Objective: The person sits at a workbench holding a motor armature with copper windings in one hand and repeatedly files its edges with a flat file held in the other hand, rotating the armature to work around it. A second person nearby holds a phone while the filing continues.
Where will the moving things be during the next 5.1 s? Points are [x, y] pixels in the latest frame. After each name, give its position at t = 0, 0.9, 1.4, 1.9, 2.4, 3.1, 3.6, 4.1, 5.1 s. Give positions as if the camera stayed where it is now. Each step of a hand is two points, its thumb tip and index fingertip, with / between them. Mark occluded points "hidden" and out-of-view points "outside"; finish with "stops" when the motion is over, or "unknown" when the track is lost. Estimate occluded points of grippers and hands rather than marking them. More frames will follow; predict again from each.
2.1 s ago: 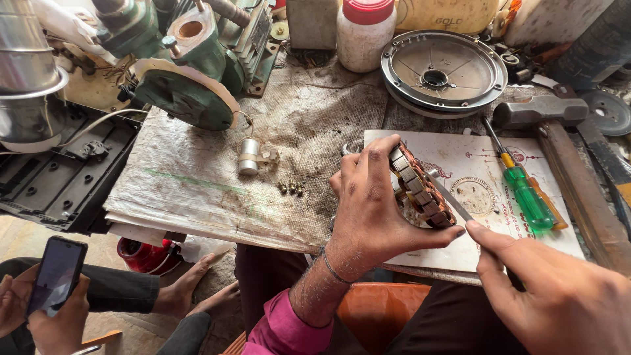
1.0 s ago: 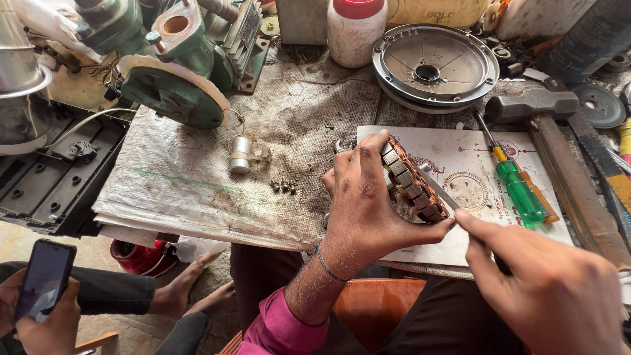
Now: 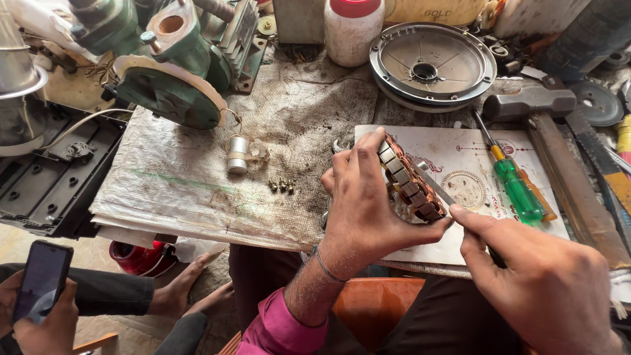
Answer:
flat metal file: [450, 201] [452, 206] [449, 193] [449, 195] [452, 202] [459, 209] [450, 193] [460, 210] [450, 198]

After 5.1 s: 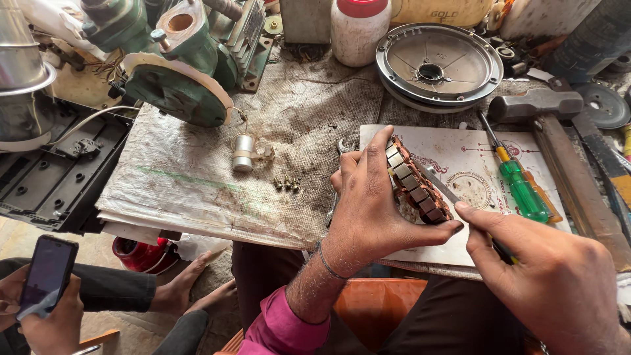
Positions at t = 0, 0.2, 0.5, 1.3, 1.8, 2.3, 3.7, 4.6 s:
left hand: [456, 235]/[386, 126] [455, 234]/[382, 120] [454, 231]/[382, 116] [456, 233]/[380, 114] [455, 234]/[370, 113] [456, 234]/[392, 112] [457, 235]/[386, 113] [457, 240]/[381, 126]

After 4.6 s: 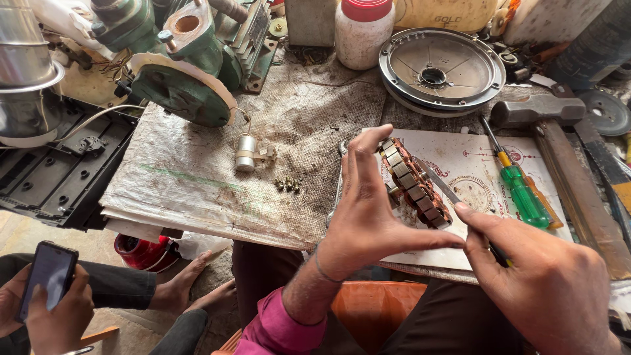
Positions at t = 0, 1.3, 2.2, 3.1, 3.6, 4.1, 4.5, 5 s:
left hand: [456, 242]/[382, 128] [388, 169]/[414, 144] [385, 171]/[400, 150] [381, 170]/[407, 152] [384, 170]/[406, 153] [455, 239]/[381, 125] [450, 232]/[384, 129] [448, 235]/[388, 129]
right hand: [468, 238]/[464, 209] [468, 236]/[462, 209] [468, 235]/[463, 209] [468, 235]/[462, 207] [468, 237]/[463, 208] [469, 234]/[465, 210] [470, 243]/[463, 213] [476, 254]/[468, 219]

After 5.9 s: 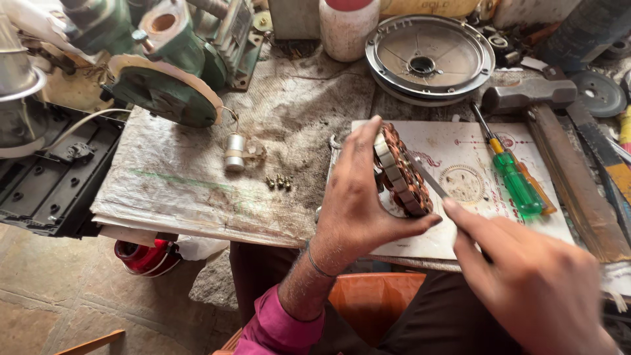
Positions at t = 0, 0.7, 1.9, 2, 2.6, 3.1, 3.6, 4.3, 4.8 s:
motor armature with copper windings: [402, 171] [403, 169] [409, 175] [408, 177] [407, 176] [407, 175] [408, 177] [413, 176] [415, 173]
flat metal file: [442, 194] [442, 195] [445, 187] [451, 197] [445, 194] [446, 195] [455, 213] [454, 193] [462, 212]
left hand: [438, 221]/[373, 117] [435, 215]/[372, 116] [442, 228]/[380, 125] [442, 227]/[380, 125] [441, 228]/[377, 124] [442, 230]/[374, 125] [445, 229]/[378, 125] [447, 225]/[386, 126] [441, 219]/[393, 128]
right hand: [455, 235]/[447, 202] [457, 234]/[447, 202] [465, 234]/[460, 203] [464, 239]/[457, 206] [463, 239]/[455, 206] [471, 248]/[464, 218] [468, 249]/[461, 214] [471, 239]/[465, 211] [471, 241]/[465, 209]

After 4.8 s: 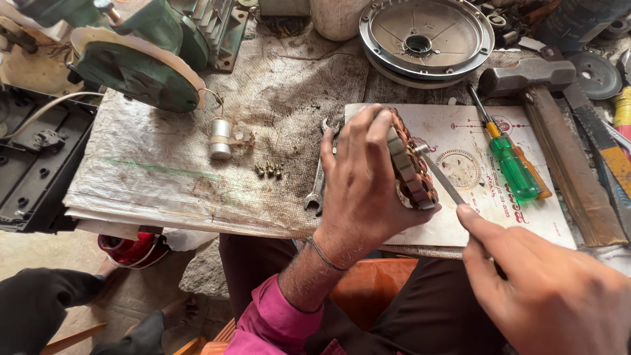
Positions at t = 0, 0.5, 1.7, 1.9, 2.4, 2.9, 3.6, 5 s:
flat metal file: [457, 199] [449, 188] [454, 195] [447, 193] [444, 180] [449, 194] [442, 184] [444, 195]
left hand: [436, 207]/[388, 113] [435, 220]/[378, 107] [438, 218]/[373, 110] [434, 216]/[368, 107] stops

